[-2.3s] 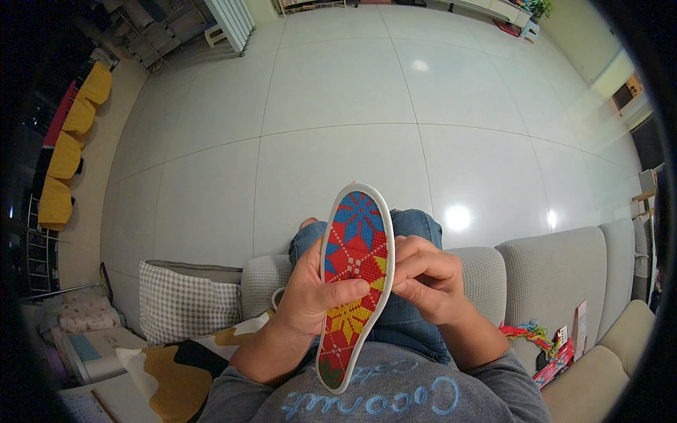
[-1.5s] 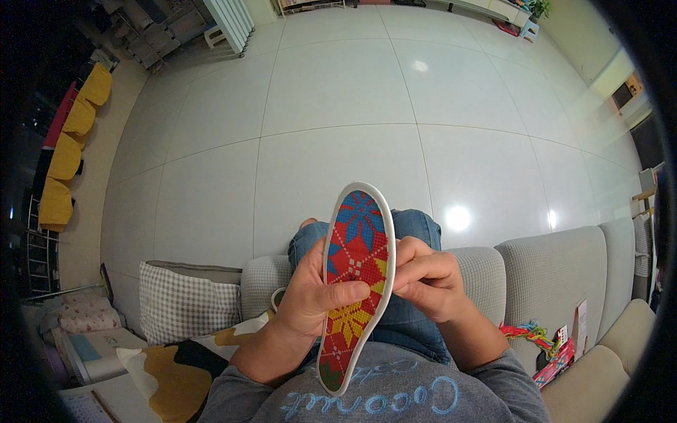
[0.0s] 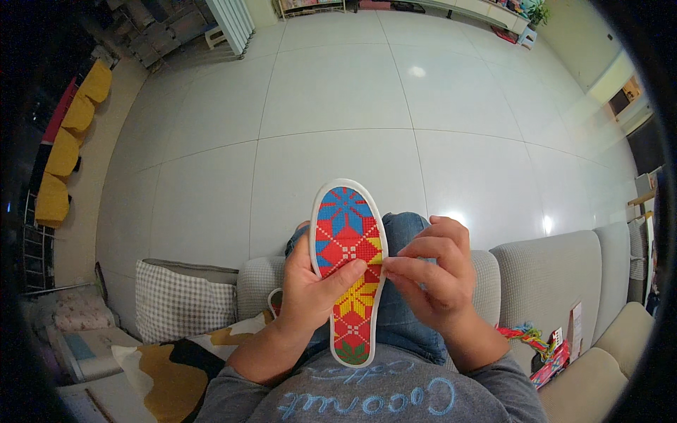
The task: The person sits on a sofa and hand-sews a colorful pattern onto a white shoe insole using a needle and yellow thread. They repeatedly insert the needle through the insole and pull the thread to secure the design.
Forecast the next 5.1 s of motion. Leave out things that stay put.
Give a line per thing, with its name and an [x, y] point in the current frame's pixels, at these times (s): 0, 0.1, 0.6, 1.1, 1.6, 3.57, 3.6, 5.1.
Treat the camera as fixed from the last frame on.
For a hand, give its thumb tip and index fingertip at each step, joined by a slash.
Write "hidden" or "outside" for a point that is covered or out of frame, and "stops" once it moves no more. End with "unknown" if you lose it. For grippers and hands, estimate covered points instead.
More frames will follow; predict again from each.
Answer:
white insole with colorful embroidery: [351, 266] [351, 266] [325, 247] [300, 232] [293, 232] [326, 258] [326, 258] [349, 259]
sewing needle with yellow thread: [378, 262] [378, 263] [376, 253] [489, 244] [495, 245] [369, 263] [369, 264] [388, 273]
left hand: [363, 264]/[347, 229] [367, 268]/[349, 232] [342, 247]/[320, 228] [316, 230]/[293, 221] [307, 227]/[284, 217] [342, 270]/[316, 236] [342, 271]/[316, 237] [361, 270]/[345, 235]
right hand: [393, 273]/[398, 262] [391, 276]/[389, 264] [452, 259]/[451, 254] [603, 259]/[596, 250] [622, 276]/[611, 280] [390, 277]/[385, 261] [390, 277]/[385, 262] [388, 252]/[373, 254]

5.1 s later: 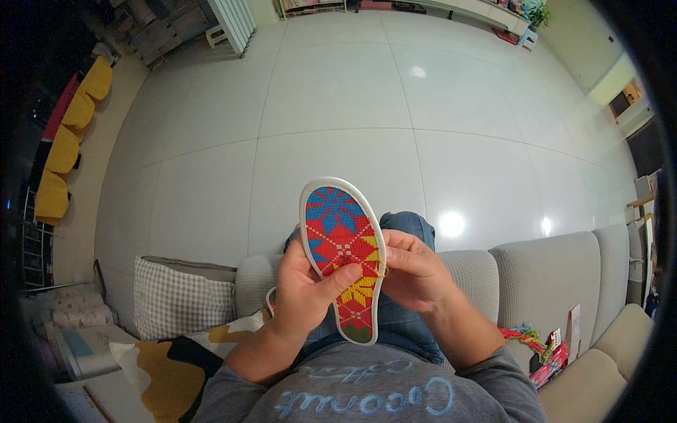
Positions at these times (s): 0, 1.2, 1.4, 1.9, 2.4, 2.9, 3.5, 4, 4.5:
white insole with colorful embroidery: [346, 256] [347, 256] [340, 254] [332, 252] [326, 253] [325, 256] [327, 267] [333, 269] [335, 269]
sewing needle with yellow thread: [384, 271] [390, 257] [404, 248] [448, 247] [449, 252] [449, 255] [418, 247] [334, 284] [336, 282]
left hand: [357, 267]/[342, 233] [354, 263]/[343, 225] [343, 259]/[333, 221] [336, 260]/[327, 221] [330, 263]/[324, 222] [327, 264]/[323, 222] [321, 259]/[355, 231] [321, 247]/[370, 236] [326, 256]/[366, 226]
right hand: [384, 250]/[369, 251] [411, 216]/[404, 221] [449, 209]/[443, 209] [509, 225]/[505, 230] [509, 234]/[504, 237] [504, 238]/[501, 241] [459, 229]/[460, 227] [351, 297]/[347, 283] [354, 304]/[352, 279]

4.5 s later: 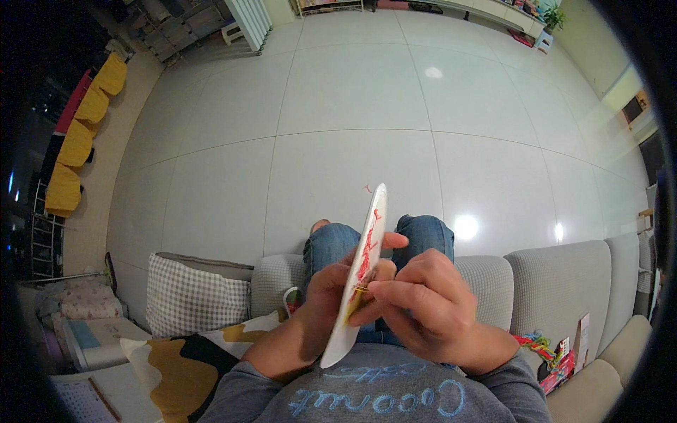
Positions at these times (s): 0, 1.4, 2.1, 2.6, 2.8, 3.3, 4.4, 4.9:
white insole with colorful embroidery: [360, 275] [315, 229] [334, 254] [351, 269] [353, 270] [383, 280] [361, 261] [346, 252]
sewing needle with yellow thread: [363, 289] [426, 245] [442, 248] [396, 280] [396, 276] [397, 281] [421, 243] [474, 252]
left hand: [352, 262]/[391, 232] [324, 229]/[316, 222] [344, 259]/[337, 238] [359, 285]/[352, 254] [361, 287]/[353, 256] [381, 292]/[377, 279] [366, 271]/[364, 237] [348, 257]/[337, 218]
right hand: [379, 311]/[380, 287] [529, 240]/[522, 241] [502, 263]/[509, 257] [415, 293]/[417, 280] [414, 295]/[417, 279] [410, 294]/[409, 275] [462, 217]/[456, 220] [568, 234]/[563, 240]

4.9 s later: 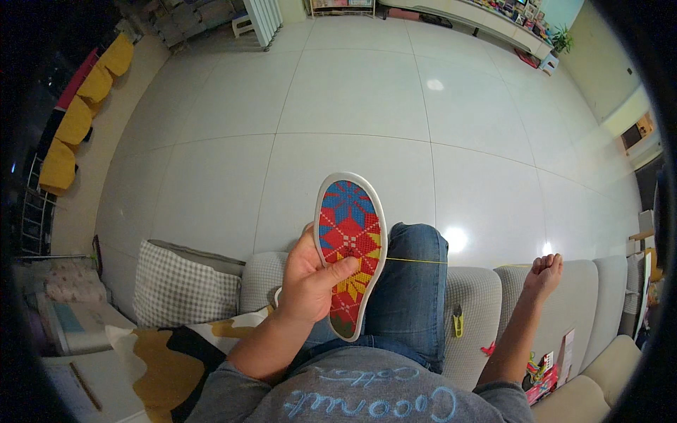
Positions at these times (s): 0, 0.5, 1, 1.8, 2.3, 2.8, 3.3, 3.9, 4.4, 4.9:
white insole with colorful embroidery: [350, 252] [347, 271] [361, 276] [378, 272] [378, 267] [365, 251] [288, 228] [348, 259] [356, 266] [366, 270]
sewing needle with yellow thread: [465, 263] [430, 254] [368, 294] [396, 285] [405, 278] [414, 271] [462, 252] [413, 274] [397, 277] [395, 277]
left hand: [352, 257]/[344, 218] [335, 249]/[398, 241] [357, 247]/[402, 247] [372, 275]/[376, 228] [378, 266]/[360, 232] [369, 258]/[362, 247] [290, 222]/[286, 215] [351, 273]/[347, 254] [361, 286]/[355, 263] [364, 291]/[362, 271]
right hand: [559, 251]/[554, 257] [463, 261]/[468, 256] [388, 309]/[387, 300] [403, 293]/[405, 283] [431, 268]/[435, 243] [428, 282]/[438, 275] [577, 262]/[577, 256] [435, 294]/[438, 280] [412, 295]/[415, 279] [412, 296]/[414, 278]

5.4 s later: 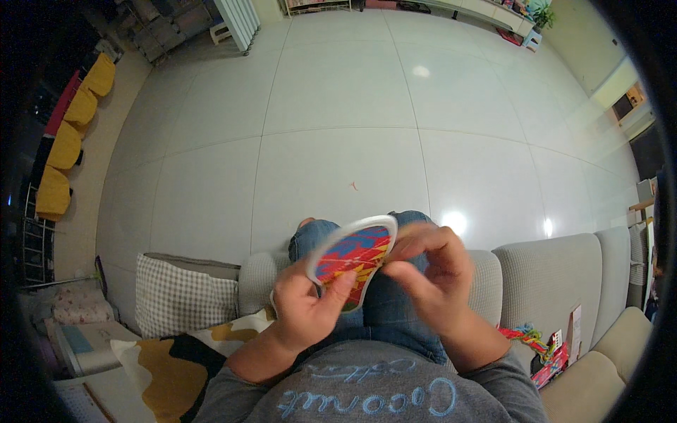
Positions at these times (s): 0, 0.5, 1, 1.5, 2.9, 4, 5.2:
white insole with colorful embroidery: [353, 261] [358, 259] [279, 252] [310, 264] [340, 270] [357, 262] [313, 247]
sewing needle with yellow thread: [381, 264] [387, 281] [422, 245] [421, 253] [329, 290] [374, 259] [434, 235]
left hand: [349, 273]/[349, 254] [354, 272]/[350, 234] [266, 233]/[300, 241] [292, 233]/[328, 268] [337, 242]/[358, 273] [358, 262]/[346, 237] [317, 253]/[311, 231]
right hand: [394, 261]/[405, 251] [398, 246]/[390, 247] [541, 213]/[537, 221] [518, 229]/[519, 225] [358, 314]/[346, 292] [391, 268]/[392, 256] [510, 226]/[516, 221]

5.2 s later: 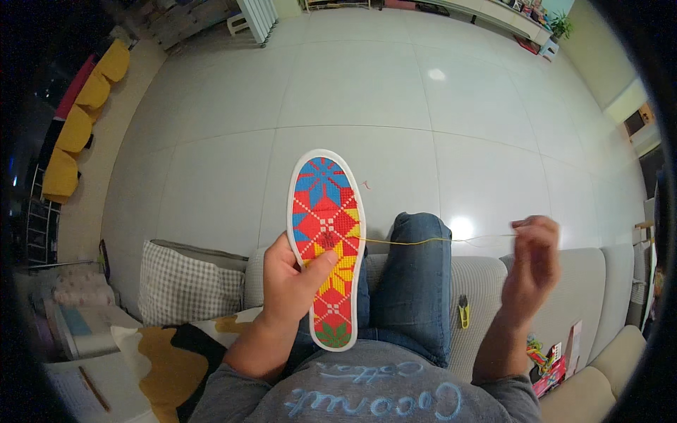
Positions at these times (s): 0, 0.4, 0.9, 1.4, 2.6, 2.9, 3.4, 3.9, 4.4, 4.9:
white insole with colorful embroidery: [329, 243] [349, 254] [353, 258] [378, 263] [324, 235] [316, 250] [343, 264] [353, 266] [357, 266] [368, 255]
sewing needle with yellow thread: [450, 239] [392, 270] [394, 264] [389, 268] [450, 245] [451, 253] [388, 279] [353, 281] [357, 283] hidden
left hand: [333, 250]/[327, 228] [354, 276]/[348, 249] [358, 281]/[352, 257] [372, 279]/[370, 257] [316, 243]/[322, 204] [304, 244]/[333, 217] [325, 239]/[391, 239] [343, 246]/[396, 243] [342, 258]/[394, 243] [361, 258]/[347, 223]
right hand: [524, 236]/[531, 231] [411, 288]/[413, 271] [409, 287]/[409, 269] [395, 274]/[406, 268] [551, 224]/[546, 228] [560, 238]/[558, 236] [411, 289]/[409, 281] [371, 297]/[369, 286] [373, 299]/[374, 289] [405, 257]/[407, 236]

